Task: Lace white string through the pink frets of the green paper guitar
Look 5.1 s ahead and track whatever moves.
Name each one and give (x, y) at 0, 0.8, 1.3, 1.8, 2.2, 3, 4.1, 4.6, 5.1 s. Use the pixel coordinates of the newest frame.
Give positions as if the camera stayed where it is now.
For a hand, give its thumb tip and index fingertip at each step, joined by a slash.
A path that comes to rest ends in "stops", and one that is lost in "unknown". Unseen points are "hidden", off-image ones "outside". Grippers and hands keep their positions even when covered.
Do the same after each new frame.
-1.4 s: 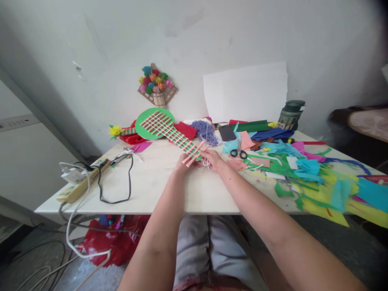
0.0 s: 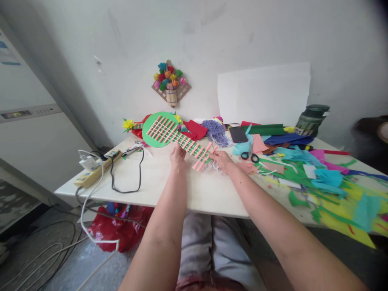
green paper guitar with pink frets: (175, 138) (179, 130) (179, 130) (172, 130) (171, 129) (173, 128) (174, 129) (175, 129) (175, 125)
white string: (213, 164) (214, 164) (212, 164) (210, 160) (209, 159) (207, 159) (209, 149) (208, 158) (208, 158)
left hand: (178, 144)/(180, 144) (201, 148)/(199, 142) (200, 149)/(197, 143) (195, 148)/(192, 141) (196, 148)/(192, 141) (197, 149)/(193, 143) (198, 149)/(194, 143) (198, 150)/(194, 144) (199, 149)/(196, 141)
right hand: (207, 154)/(209, 158) (208, 152)/(209, 155) (206, 152)/(208, 159) (211, 152)/(210, 155) (212, 154)/(209, 151) (205, 155)/(204, 156) (221, 144)/(218, 146) (209, 150)/(207, 148) (209, 152)/(207, 148)

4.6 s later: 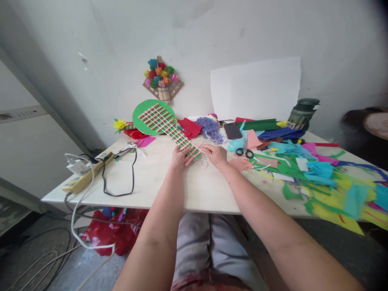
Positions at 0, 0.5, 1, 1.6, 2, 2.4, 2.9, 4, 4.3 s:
green paper guitar with pink frets: (168, 128) (168, 124) (163, 120) (162, 118) (162, 118) (162, 117) (167, 109) (168, 117) (166, 128)
right hand: (204, 148)/(202, 146) (204, 150)/(202, 146) (203, 151)/(198, 145) (204, 151)/(199, 146) (204, 152)/(199, 147) (205, 152)/(200, 148) (205, 151)/(203, 148) (202, 150)/(203, 155) (218, 137)/(213, 145)

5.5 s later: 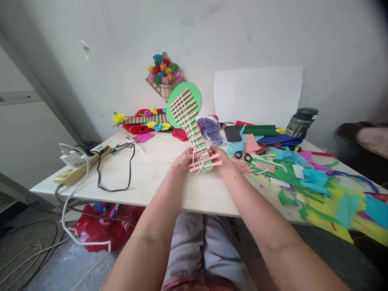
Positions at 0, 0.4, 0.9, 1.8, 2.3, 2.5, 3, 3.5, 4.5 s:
green paper guitar with pink frets: (190, 124) (189, 124) (183, 126) (185, 129) (181, 130) (181, 131) (172, 135) (168, 135) (170, 131)
white string: (201, 161) (202, 160) (203, 158) (207, 154) (208, 152) (207, 153) (202, 156) stops
left hand: (200, 156)/(203, 147) (202, 155)/(203, 147) (200, 153)/(201, 145) (199, 152)/(200, 144) (197, 151)/(197, 142) (196, 150)/(197, 142) (183, 142)/(183, 135) (186, 145)/(184, 137) (191, 149)/(188, 144)

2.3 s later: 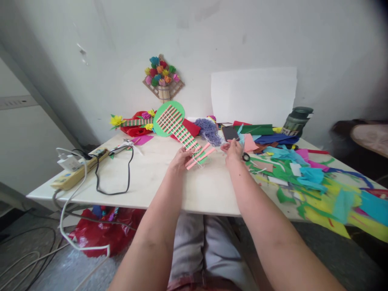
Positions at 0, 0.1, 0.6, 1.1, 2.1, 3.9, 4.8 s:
green paper guitar with pink frets: (179, 132) (179, 132) (170, 137) (167, 137) (168, 133) (179, 148) (178, 148)
white string: (206, 153) (206, 153) (201, 157) (201, 158) (201, 160) (218, 156) (209, 160)
left hand: (195, 152)/(195, 143) (195, 151)/(195, 143) (181, 144)/(181, 137) (184, 146)/(182, 139) (190, 150)/(186, 145) (213, 162)/(215, 159) (209, 144)/(209, 155)
right hand: (235, 138)/(229, 141) (236, 140)/(231, 141) (241, 144)/(237, 144) (250, 140)/(245, 139) (242, 137)/(237, 137) (229, 142)/(225, 143) (223, 143)/(222, 145)

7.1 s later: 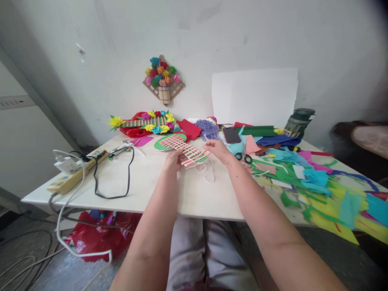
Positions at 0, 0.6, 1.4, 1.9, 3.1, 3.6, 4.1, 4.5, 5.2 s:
green paper guitar with pink frets: (181, 148) (176, 139) (166, 137) (165, 141) (171, 146) (171, 144) (172, 146) (167, 148) (165, 143)
white string: (207, 169) (205, 167) (203, 170) (207, 163) (207, 159) (208, 159) (208, 159) (208, 159) (204, 160)
left hand: (184, 149)/(182, 150) (180, 146)/(178, 144) (178, 145)/(170, 145) (180, 148)/(172, 145) (177, 149)/(175, 149) (182, 150)/(179, 150) (183, 150)/(179, 147) (181, 152)/(178, 146) (176, 150)/(173, 146)
right hand: (203, 147)/(204, 148) (206, 152)/(204, 151) (199, 169)/(196, 169) (212, 156)/(208, 156) (216, 143)/(215, 143) (220, 141)/(218, 141) (219, 141)/(218, 141) (218, 145)/(218, 146) (250, 135)/(250, 137)

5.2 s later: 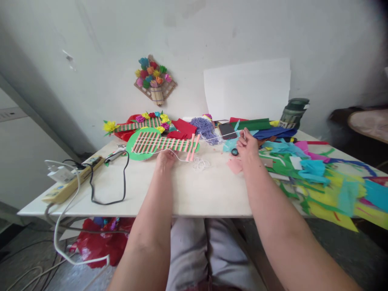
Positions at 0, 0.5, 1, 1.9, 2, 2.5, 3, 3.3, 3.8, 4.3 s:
green paper guitar with pink frets: (159, 144) (167, 141) (174, 137) (184, 136) (186, 136) (195, 127) (193, 127) (191, 129) (183, 130) (170, 115)
white string: (201, 158) (198, 162) (181, 159) (181, 157) (182, 157) (187, 142) (185, 143) (185, 148) (184, 148) (184, 144)
left hand: (172, 150)/(168, 147) (175, 150)/(172, 146) (180, 151)/(180, 144) (184, 149)/(188, 144) (183, 148)/(188, 144) (192, 153)/(197, 148) (191, 150)/(194, 149) (190, 152)/(192, 148) (189, 152)/(187, 145) (187, 145)/(183, 138)
right hand: (245, 129)/(244, 131) (248, 128)/(237, 131) (205, 144)/(203, 149) (203, 154)/(199, 153) (202, 153)/(199, 153) (203, 148)/(202, 148) (201, 149)/(200, 149) (200, 151)/(199, 151) (201, 146)/(202, 148) (198, 142)/(197, 143)

